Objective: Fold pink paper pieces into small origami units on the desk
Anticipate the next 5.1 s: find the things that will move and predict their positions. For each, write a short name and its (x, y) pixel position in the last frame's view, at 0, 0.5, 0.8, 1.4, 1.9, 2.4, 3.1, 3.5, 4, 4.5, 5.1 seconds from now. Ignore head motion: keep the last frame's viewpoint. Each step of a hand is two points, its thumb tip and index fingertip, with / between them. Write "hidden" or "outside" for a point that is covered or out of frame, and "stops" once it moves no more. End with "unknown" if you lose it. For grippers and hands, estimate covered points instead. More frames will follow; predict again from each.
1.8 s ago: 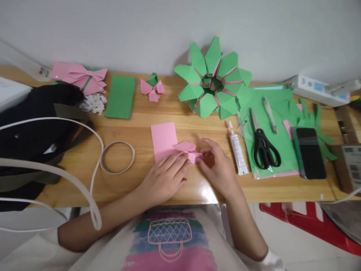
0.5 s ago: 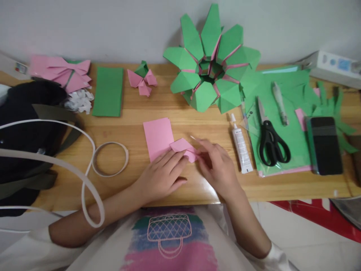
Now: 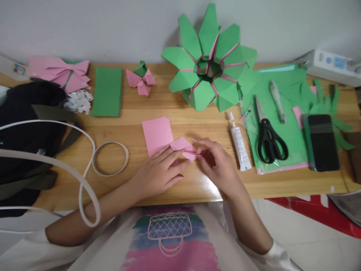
right hand: (201, 155)/(195, 145) (199, 156)/(192, 155) (193, 153)/(193, 155) (195, 148)/(193, 153) (194, 148)/(191, 152) (194, 150)/(191, 151) (193, 148)/(193, 153) (192, 148)/(191, 151) (192, 148)/(192, 150) (192, 147)/(192, 149) (201, 147)/(198, 150)

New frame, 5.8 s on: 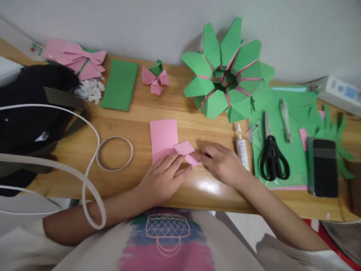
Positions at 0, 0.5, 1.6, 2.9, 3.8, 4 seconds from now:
folded pink origami piece: (187, 152) (188, 153) (168, 223) hidden hidden hidden
left hand: (182, 173)/(189, 167) (182, 174)/(190, 167) (152, 220)/(173, 193) unknown
right hand: (201, 158)/(192, 154) (209, 160)/(195, 155) (198, 245)/(187, 243) unknown

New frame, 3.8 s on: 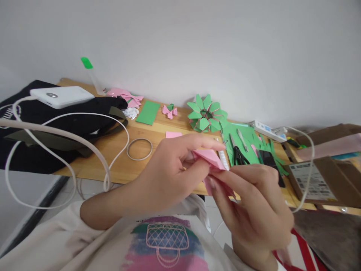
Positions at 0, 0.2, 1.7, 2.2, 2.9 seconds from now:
folded pink origami piece: (210, 160) (211, 160) (210, 157) (210, 156) (208, 152)
left hand: (204, 157)/(229, 152) (204, 158)/(229, 153) (203, 153)/(225, 148) (203, 153)/(225, 148) (201, 149)/(221, 143)

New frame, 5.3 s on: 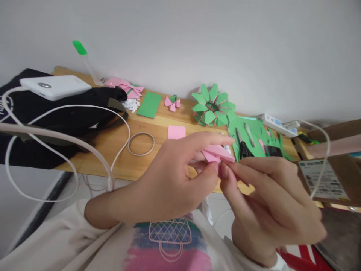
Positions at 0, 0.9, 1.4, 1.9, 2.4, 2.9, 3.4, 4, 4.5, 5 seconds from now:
folded pink origami piece: (217, 154) (219, 153) (218, 154) (218, 153) (211, 109) (173, 99) (165, 91) (179, 97) (157, 129) (149, 123)
small white tape backing strip: hidden hidden hidden (217, 159) hidden hidden hidden (191, 87) (143, 93) hidden
left hand: (214, 162)/(241, 147) (210, 159)/(230, 139) (209, 159)/(231, 139) (210, 158)/(230, 138) (202, 113)/(221, 88) (169, 106)/(173, 90) (165, 94)/(170, 80) (174, 97)/(178, 81) (155, 124)/(156, 121) (144, 118)/(148, 115)

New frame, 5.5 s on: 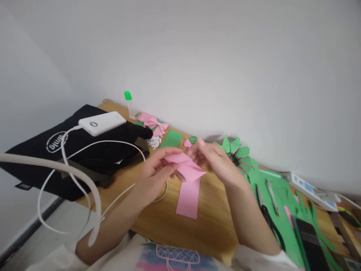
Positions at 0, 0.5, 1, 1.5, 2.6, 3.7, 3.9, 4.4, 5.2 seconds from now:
folded pink origami piece: (186, 167) (258, 173) (269, 178) (262, 179) (245, 166) (240, 158) (243, 161) (248, 170) (239, 159)
left hand: (180, 162)/(182, 154) (245, 167)/(259, 163) (257, 160)/(268, 165) (251, 171)/(263, 174) (246, 167)/(243, 153) (235, 157)/(234, 145) (235, 160)/(242, 156) (239, 163)/(252, 171) (236, 157)/(232, 145)
right hand: (194, 138)/(187, 160) (253, 190)/(271, 179) (270, 188)/(285, 185) (266, 187)/(275, 182) (256, 167)/(263, 156) (252, 175)/(256, 168) (259, 177)/(265, 168) (261, 177)/(259, 175) (251, 174)/(251, 186)

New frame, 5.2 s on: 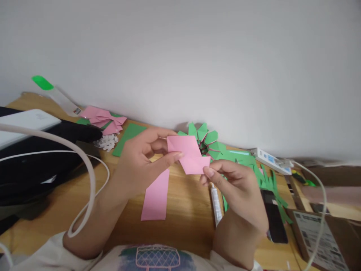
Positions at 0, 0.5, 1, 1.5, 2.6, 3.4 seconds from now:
folded pink origami piece: (189, 155) (193, 165) (195, 166) (188, 175) (188, 176) (189, 179)
left hand: (183, 154)/(179, 138) (188, 162)/(191, 158) (187, 161)/(189, 164) (184, 154)/(189, 169) (189, 163)/(187, 172) (190, 164)/(181, 182)
right hand: (204, 170)/(205, 184) (195, 167)/(193, 172) (204, 165)/(204, 159) (203, 172)/(196, 170) (196, 162)/(197, 172) (196, 166)/(195, 175)

